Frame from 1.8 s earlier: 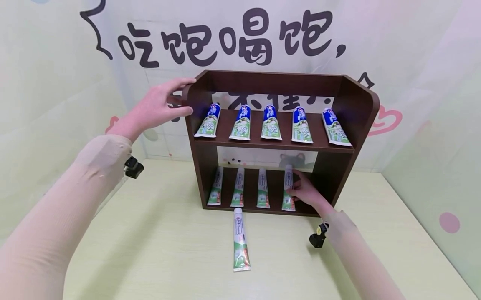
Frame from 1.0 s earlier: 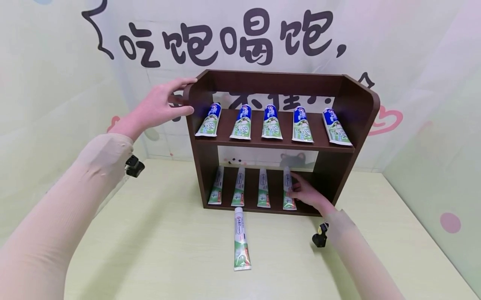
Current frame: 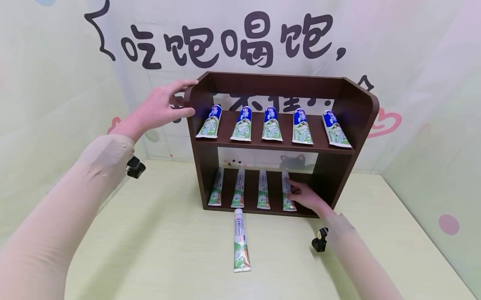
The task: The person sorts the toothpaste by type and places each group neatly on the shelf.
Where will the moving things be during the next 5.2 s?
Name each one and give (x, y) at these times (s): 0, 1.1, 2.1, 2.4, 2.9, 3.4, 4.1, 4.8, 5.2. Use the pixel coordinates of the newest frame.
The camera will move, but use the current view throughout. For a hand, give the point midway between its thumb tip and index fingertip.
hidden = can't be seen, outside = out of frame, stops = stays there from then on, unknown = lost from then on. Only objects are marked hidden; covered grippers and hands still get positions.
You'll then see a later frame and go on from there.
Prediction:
right hand: (277, 186) (278, 177) (249, 186) (241, 195) (234, 213) (234, 220) (230, 227) (226, 229) (226, 232)

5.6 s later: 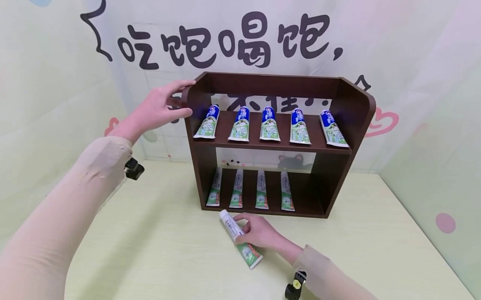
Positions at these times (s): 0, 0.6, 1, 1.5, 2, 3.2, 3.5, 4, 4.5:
white and green toothpaste tube: (240, 239) (249, 223) (257, 214) (270, 202) (287, 196) (304, 190) (303, 194) stops
right hand: (227, 230) (236, 214) (246, 204) (261, 192) (277, 183) (296, 186) (296, 189) (295, 192) (296, 199)

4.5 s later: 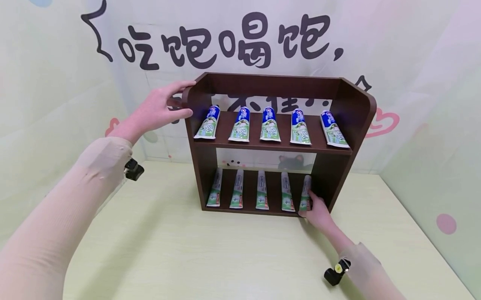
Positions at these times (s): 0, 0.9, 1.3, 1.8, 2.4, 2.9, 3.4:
right hand: (296, 200) (301, 211) (301, 210) (298, 204) (300, 201) stops

